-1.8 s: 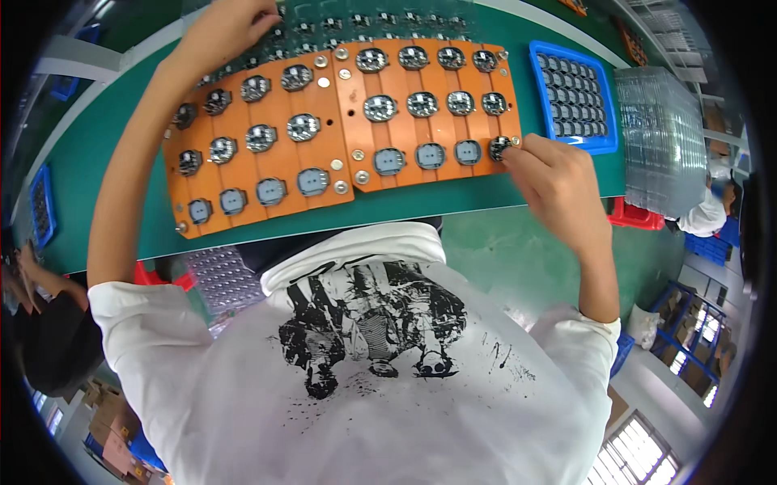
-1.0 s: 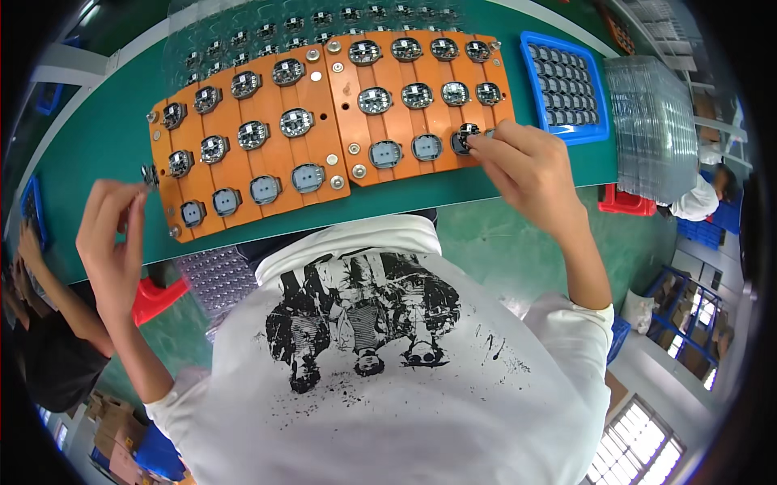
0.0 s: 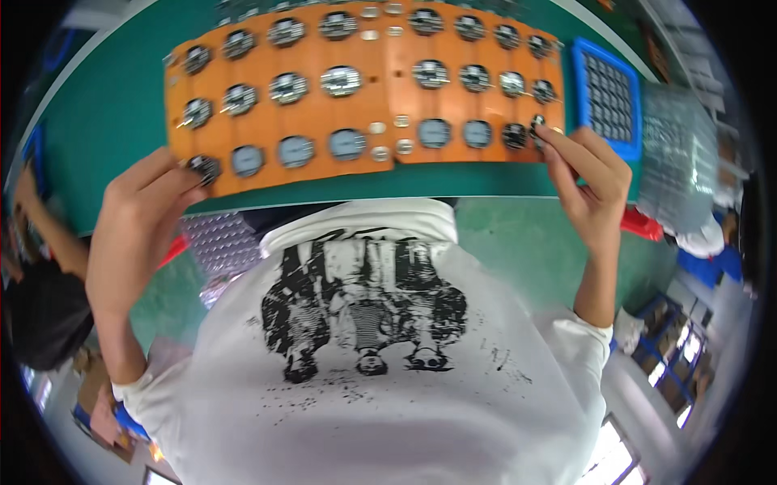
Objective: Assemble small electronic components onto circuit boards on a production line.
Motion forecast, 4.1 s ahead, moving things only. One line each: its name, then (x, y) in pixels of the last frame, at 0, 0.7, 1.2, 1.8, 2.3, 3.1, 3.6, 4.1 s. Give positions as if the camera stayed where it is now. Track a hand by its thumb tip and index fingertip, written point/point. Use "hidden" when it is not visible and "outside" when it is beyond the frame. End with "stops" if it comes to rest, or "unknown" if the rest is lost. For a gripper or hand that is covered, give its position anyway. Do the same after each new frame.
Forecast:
small round circuit board: (538, 126) (549, 148) (539, 143) (556, 135) (539, 145) (539, 142) (537, 140) (533, 135)
small round circuit board: hidden (221, 174) (218, 170) (225, 167) (223, 167) (220, 166) (222, 163) (223, 155)
left hand: (187, 200)/(183, 190) (202, 202)/(203, 188) (210, 200)/(210, 186) (212, 192)/(212, 183) (209, 192)/(210, 184) (209, 192)/(209, 181) (207, 191)/(209, 182) (209, 180)/(205, 176)
right hand: (557, 150)/(547, 128) (567, 170)/(562, 155) (559, 167)/(553, 150) (575, 151)/(573, 140) (556, 159)/(553, 149) (553, 163)/(551, 151) (556, 165)/(555, 147) (546, 154)/(547, 143)

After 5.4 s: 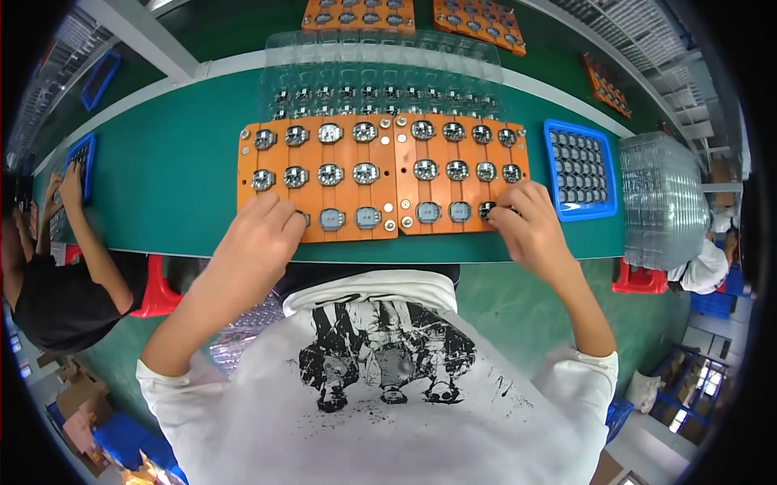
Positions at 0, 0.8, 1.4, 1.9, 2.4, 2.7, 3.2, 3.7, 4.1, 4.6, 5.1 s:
small round circuit board: hidden hidden hidden hidden hidden (492, 94) (508, 128) (439, 204) stops
small round circuit board: hidden hidden hidden hidden hidden hidden hidden (306, 88) (342, 209) stops
left hand: (284, 236)/(295, 228) (296, 228)/(296, 219) (297, 230)/(300, 221) (273, 99)/(278, 89) (277, 85)/(272, 81) (303, 75)/(297, 71) (299, 84)/(294, 83) (290, 98)/(286, 93) (327, 228)/(331, 216) (332, 229)/(327, 221) (333, 229)/(328, 219)
right hand: (505, 221)/(504, 215) (513, 218)/(513, 210) (515, 219)/(515, 209) (526, 108)/(524, 97) (508, 95)/(509, 92) (496, 97)/(498, 95) (524, 138)/(525, 133) (458, 221)/(468, 221) (457, 222)/(455, 214) (490, 219)/(485, 207) (488, 224)/(488, 216)

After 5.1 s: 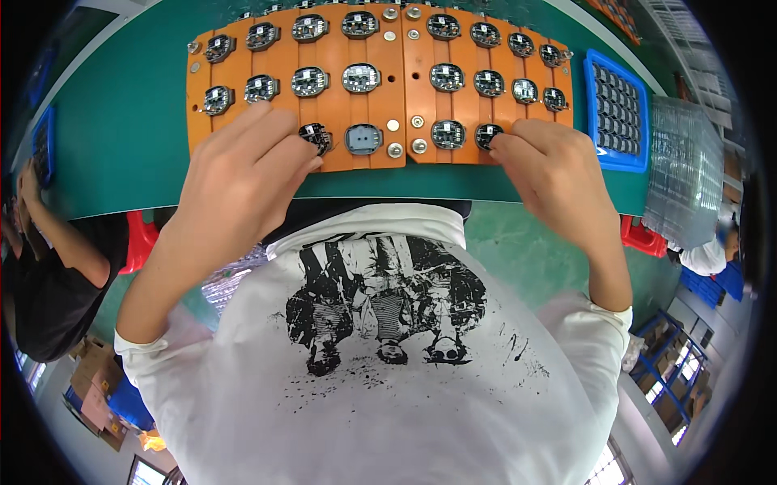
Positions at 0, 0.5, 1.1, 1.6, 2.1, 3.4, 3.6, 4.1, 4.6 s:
small round circuit board: (314, 138) (316, 137) hidden hidden (312, 157) stops
small round circuit board: hidden hidden (365, 134) (366, 128) (366, 154) stops
left hand: (305, 165)/(296, 154) (304, 160)/(294, 153) (339, 143)/(341, 135) (343, 153)/(345, 142) outside outside unknown
right hand: (505, 159)/(506, 150) (501, 152)/(502, 144) (503, 154)/(502, 135) (535, 124)/(531, 104) (607, 4)/outside outside outside outside outside

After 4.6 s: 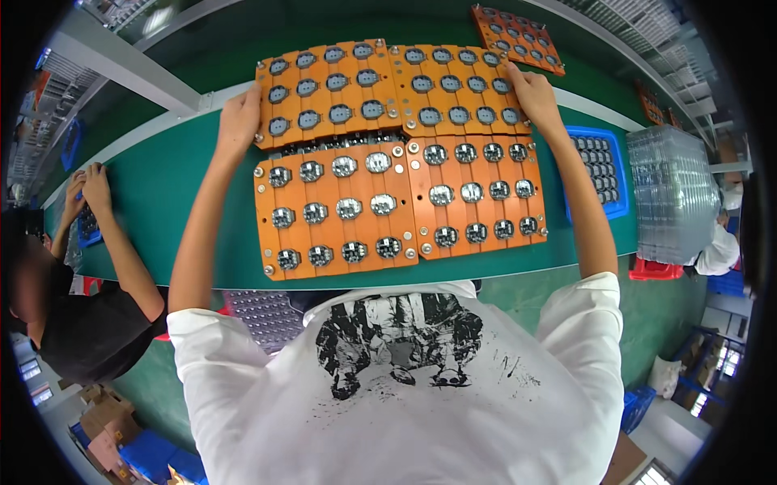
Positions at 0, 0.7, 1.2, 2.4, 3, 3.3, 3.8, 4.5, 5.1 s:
orange fixture tray: (335, 210) (327, 214) (317, 204) (241, 27) (237, 33) (203, 50) stops
orange fixture tray: (476, 194) (472, 194) (487, 188) (359, 9) (318, 14) stops
left hand: (255, 84)/(261, 106) (228, 206)/(250, 203) (221, 205)/(242, 194) (215, 50)/(221, 53) (228, 42)/(205, 63) (224, 85)/(198, 87) (211, 116)/(202, 107) (227, 111)/(226, 98) (238, 107)/(249, 101)
right hand: (511, 63)/(513, 85) (550, 176)/(535, 175) (560, 172)/(543, 168) (407, 0)/(407, 13) outside/(386, 1) (336, 35)/(338, 33) (317, 37)/(320, 32) (316, 37)/(319, 34) (478, 23)/(479, 20)

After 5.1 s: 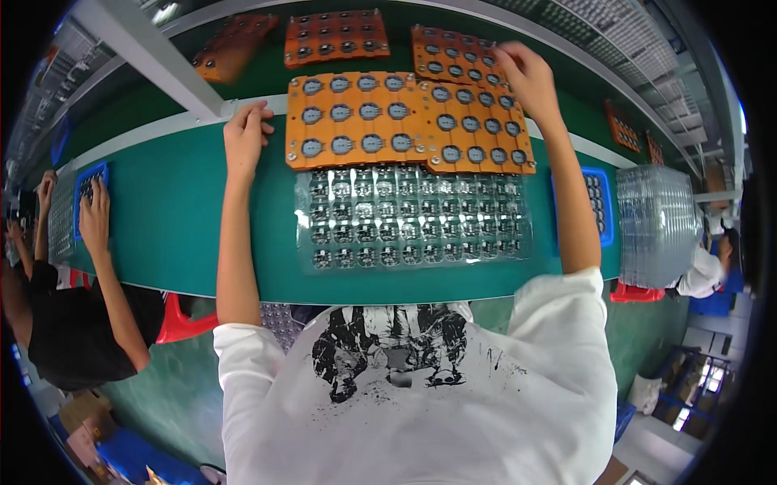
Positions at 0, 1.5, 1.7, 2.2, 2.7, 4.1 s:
orange fixture tray: (356, 118) (346, 228) (344, 239) (359, 235) stops
orange fixture tray: (476, 126) (478, 230) (479, 235) (482, 229) stops
small round circuit board: hidden hidden (455, 151) (474, 150) (519, 191) (524, 197)
small round circuit board: hidden hidden (355, 146) (355, 146) (372, 153) (313, 196)
left hand: (258, 109)/(268, 104) (264, 208)/(276, 214) (266, 220)/(275, 221) (354, 143)/(355, 130) (368, 146)/(365, 140) (336, 165)/(324, 158)
right hand: (493, 57)/(494, 53) (538, 216)/(527, 225) (537, 221)/(530, 235) (488, 151)/(487, 141) (533, 198)/(531, 193) (509, 168)/(508, 160)

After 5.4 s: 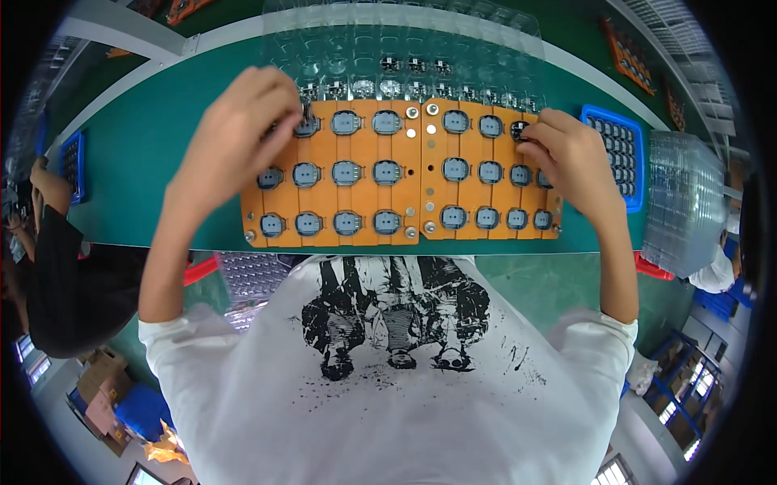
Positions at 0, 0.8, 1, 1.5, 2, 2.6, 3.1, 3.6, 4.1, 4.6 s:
small round circuit board: hidden (398, 62) (398, 62) (369, 57) (360, 120) stops
small round circuit board: hidden (422, 63) (422, 63) (422, 63) (448, 61) (464, 121) stops
small round circuit board: hidden hidden hidden hidden hidden (292, 90) (302, 71) (398, 120) (396, 116) (389, 110)
small round circuit board: hidden hidden hidden hidden hidden hidden hidden (537, 103) (542, 97) (545, 166)
left hand: (293, 117)/(288, 110) (308, 125)/(302, 115) (370, 72)/(360, 59) (357, 62)/(352, 56) (347, 127)/(345, 122) (286, 74)/(287, 68) (295, 75)/(291, 70) (378, 130)/(380, 123) (388, 123)/(380, 118) (376, 67)/(367, 46)
right hand: (530, 141)/(533, 132) (509, 132)/(513, 129) (504, 137)/(507, 131) (491, 109)/(493, 97) (459, 71)/(465, 65) (474, 132)/(475, 128) (474, 133)/(475, 121) (547, 99)/(546, 96) (553, 100)/(550, 96) (562, 182)/(559, 172)

